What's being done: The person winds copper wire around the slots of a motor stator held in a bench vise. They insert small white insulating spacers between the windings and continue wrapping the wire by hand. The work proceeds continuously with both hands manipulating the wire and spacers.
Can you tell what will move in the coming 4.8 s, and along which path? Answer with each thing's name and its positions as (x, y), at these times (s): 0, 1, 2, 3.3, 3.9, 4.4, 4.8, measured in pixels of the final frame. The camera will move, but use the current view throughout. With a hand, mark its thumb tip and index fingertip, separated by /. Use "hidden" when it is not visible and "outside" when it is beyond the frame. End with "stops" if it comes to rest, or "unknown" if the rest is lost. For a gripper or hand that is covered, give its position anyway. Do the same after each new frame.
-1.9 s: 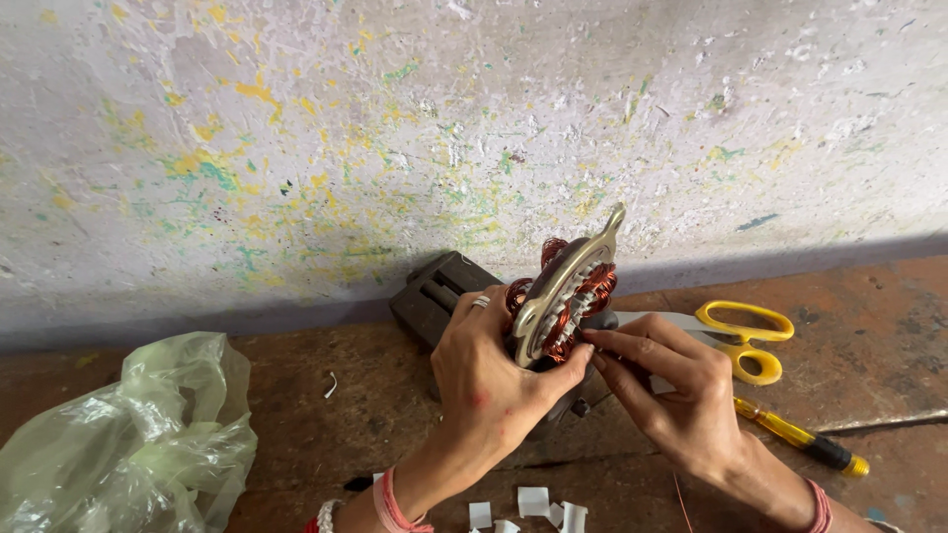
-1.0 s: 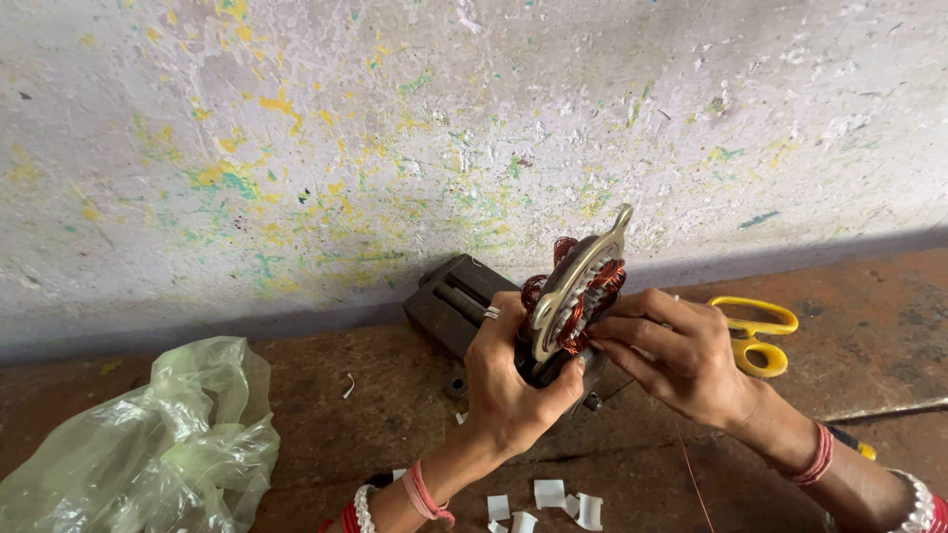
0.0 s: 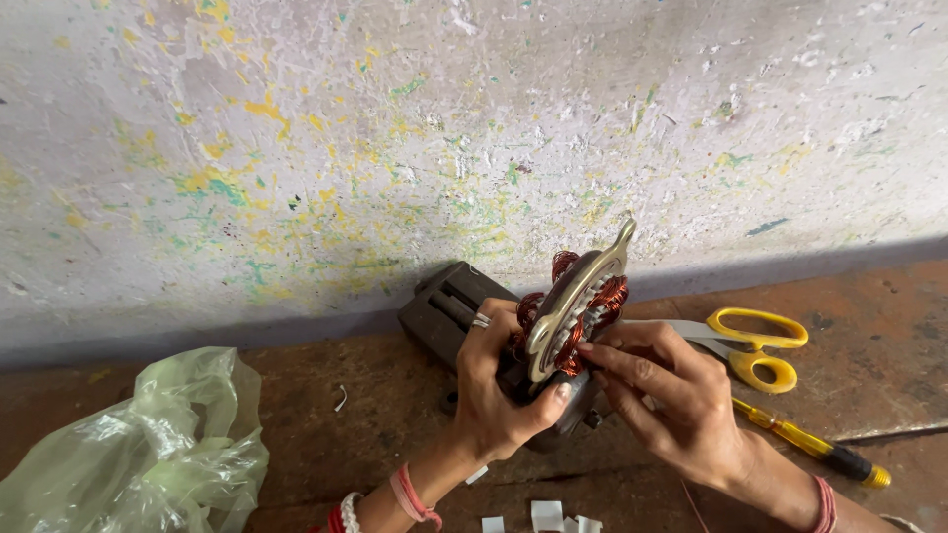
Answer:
thin copper wire strand: (692, 503) (686, 503) (690, 501) (652, 489) (654, 487) (661, 482) (667, 486)
left hand: (567, 386)/(542, 346) (563, 383)/(540, 347) (549, 376)/(543, 347) (593, 358)/(534, 285) (590, 357)/(549, 319) (592, 361)/(548, 332) (590, 354)/(550, 335)

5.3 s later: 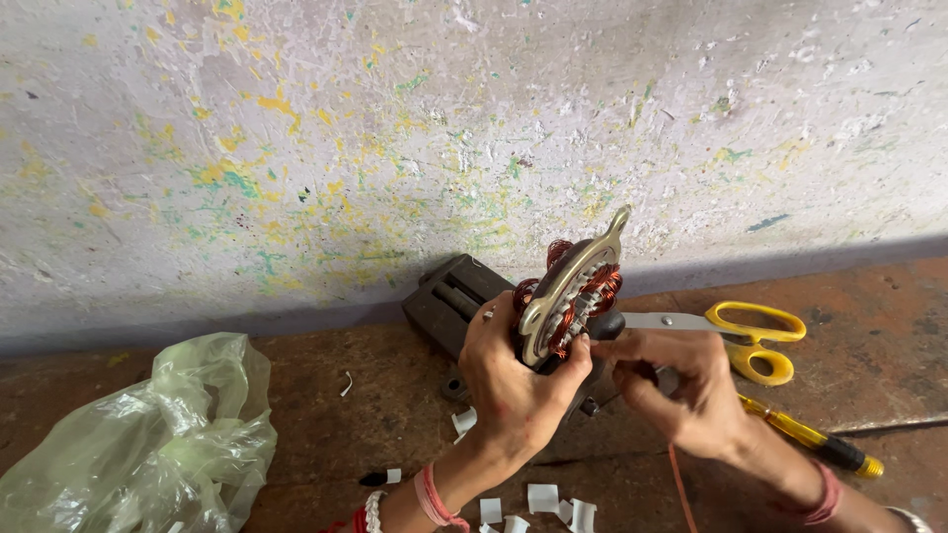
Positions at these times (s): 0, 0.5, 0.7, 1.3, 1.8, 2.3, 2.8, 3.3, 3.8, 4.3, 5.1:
thin copper wire strand: (677, 474) (609, 367) (622, 381) (638, 387) (674, 421) (631, 393) (646, 403) (734, 501) (728, 507) (596, 353) (592, 348)
left hand: (587, 338)/(555, 322) (585, 337)/(553, 317) (584, 338)/(555, 320) (591, 339)/(557, 317) (586, 345)/(553, 331) (583, 346)/(558, 321) (586, 362)/(541, 309) (573, 367)/(515, 294) (581, 363)/(536, 310) (581, 365)/(547, 313) (575, 366)/(538, 306)
right hand: (630, 376)/(600, 356) (652, 400)/(631, 375) (678, 434)/(654, 402) (663, 406)/(655, 361) (593, 323)/(588, 273) (596, 330)/(599, 283) (622, 326)/(609, 275) (607, 363)/(605, 343) (598, 359)/(598, 342) (604, 358)/(604, 345) (607, 366)/(592, 336)

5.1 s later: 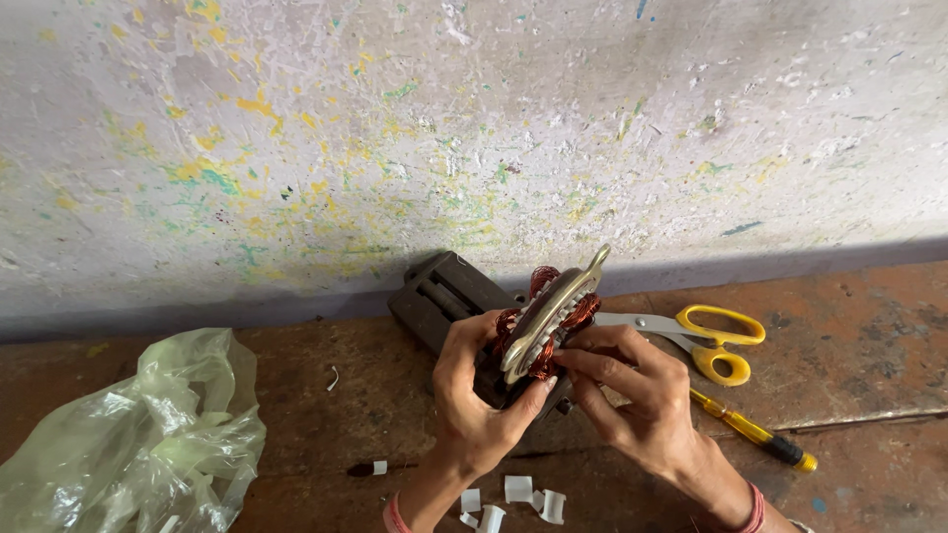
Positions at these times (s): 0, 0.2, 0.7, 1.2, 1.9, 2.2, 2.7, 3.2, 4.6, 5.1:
thin copper wire strand: (563, 360) (559, 360) (553, 358) (600, 408) (579, 399) (572, 408) (661, 419) (600, 311) (572, 316) (671, 428)
left hand: (546, 378)/(514, 320) (544, 379)/(519, 326) (541, 377)/(521, 333) (547, 381)/(507, 312) (653, 501)/(666, 473) (639, 487)/(638, 471) (605, 448)/(607, 441) (476, 280)/(481, 269) (551, 317)/(559, 312) (554, 313)/(568, 306)
right hand: (576, 376)/(564, 350) (576, 378)/(564, 350) (583, 381)/(559, 354) (616, 457)/(613, 360) (668, 508)/(673, 477) (693, 526)/(698, 505) (733, 408)/(744, 408) (630, 306)/(631, 305) (593, 320)/(590, 323) (598, 424)/(576, 379)

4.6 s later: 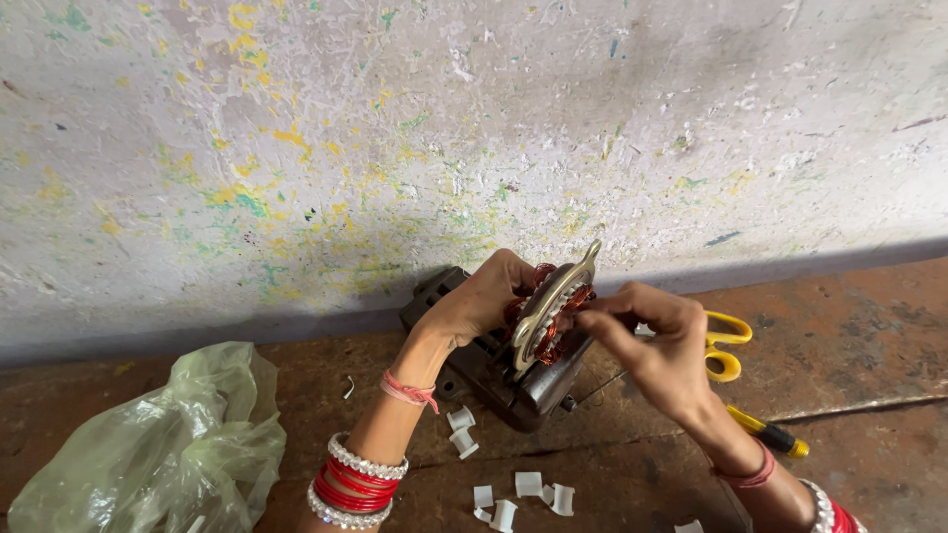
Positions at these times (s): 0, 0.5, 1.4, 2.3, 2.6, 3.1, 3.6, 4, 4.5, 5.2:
thin copper wire strand: (575, 315) (669, 413) (650, 420) (642, 422) (639, 424) (630, 420) (643, 430) (642, 434) (659, 453) (663, 461)
left hand: (556, 317)/(563, 313) (559, 312)/(571, 306) (558, 307)/(578, 287) (522, 320)/(529, 318) (532, 314)/(536, 313) (538, 284)/(533, 294) (543, 290)/(544, 297) (542, 293)/(543, 297) (536, 295)/(537, 299) (524, 286)/(526, 285)
right hand: (595, 318)/(592, 321) (603, 413)/(581, 374) (602, 398)/(612, 399) (596, 378)/(604, 381) (592, 376)/(598, 381) (583, 376)/(585, 377) (581, 368)/(574, 357) (579, 364)/(574, 346) (579, 354)/(574, 345) (580, 349)/(578, 346)

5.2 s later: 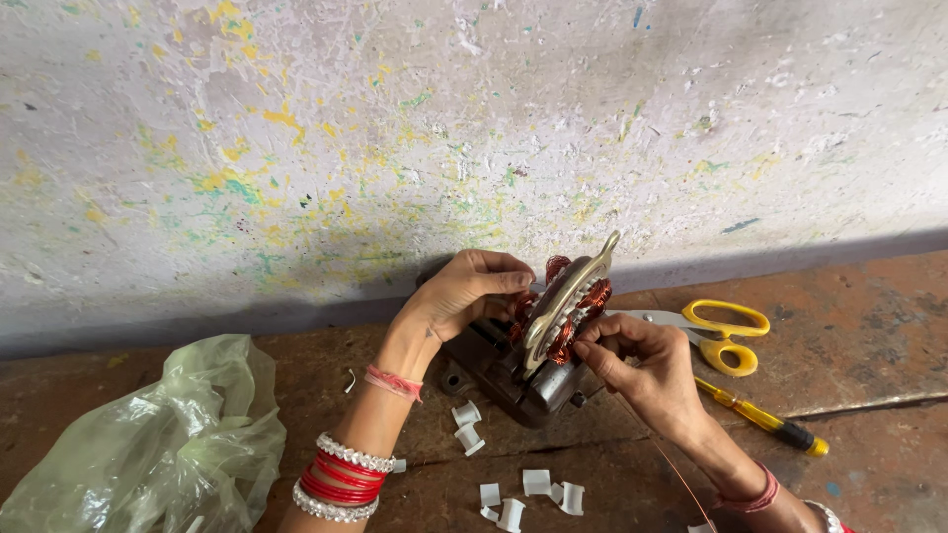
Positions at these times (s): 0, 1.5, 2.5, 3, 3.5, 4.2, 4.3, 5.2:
thin copper wire strand: (671, 466) (692, 497) (570, 341) (572, 333) (566, 346) stops
left hand: (526, 283)/(527, 282) (524, 281)/(525, 282) (527, 309)/(528, 303) (522, 312)/(528, 304) (533, 306)/(536, 299) (521, 310)/(525, 303) (524, 307)/(528, 303) (533, 310)/(537, 308)
right hand: (584, 349)/(582, 346) (578, 351)/(569, 341) (582, 356)/(577, 334) (610, 359)/(581, 331) (584, 359)/(572, 339) (607, 357)/(570, 343) (611, 363)/(573, 346) (584, 362)/(572, 347)

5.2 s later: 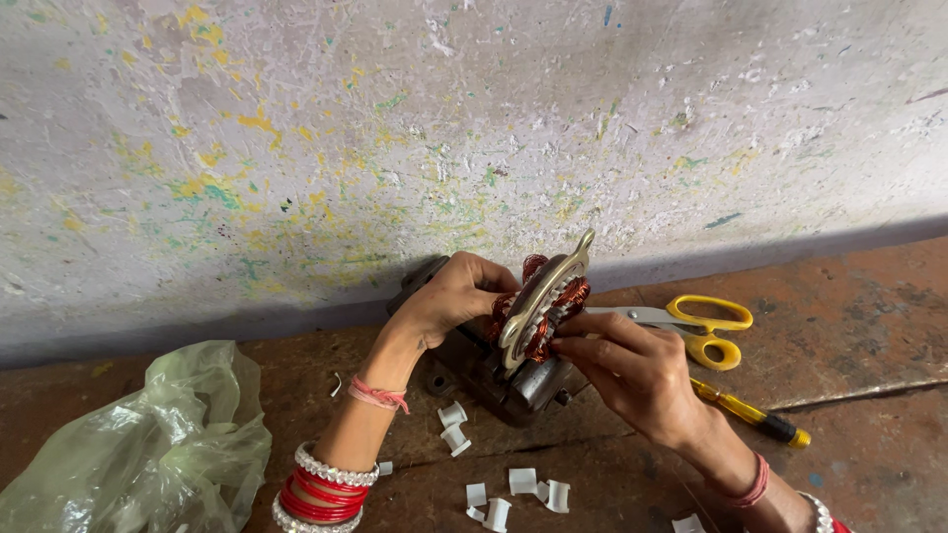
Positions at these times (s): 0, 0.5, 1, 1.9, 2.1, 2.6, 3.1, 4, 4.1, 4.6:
thin copper wire strand: (552, 343) (557, 347) (553, 344) (554, 339) (554, 341) (560, 347) (555, 347) (546, 347) (557, 340) (574, 327)
right hand: (571, 359)/(558, 344) (567, 356)/(561, 337) (562, 351)/(562, 335) (564, 352)/(564, 326) (562, 351)/(562, 325) (569, 353)/(569, 337) (563, 350)/(566, 336) (570, 354)/(556, 341) (570, 344)/(563, 331) (585, 337)/(584, 327)

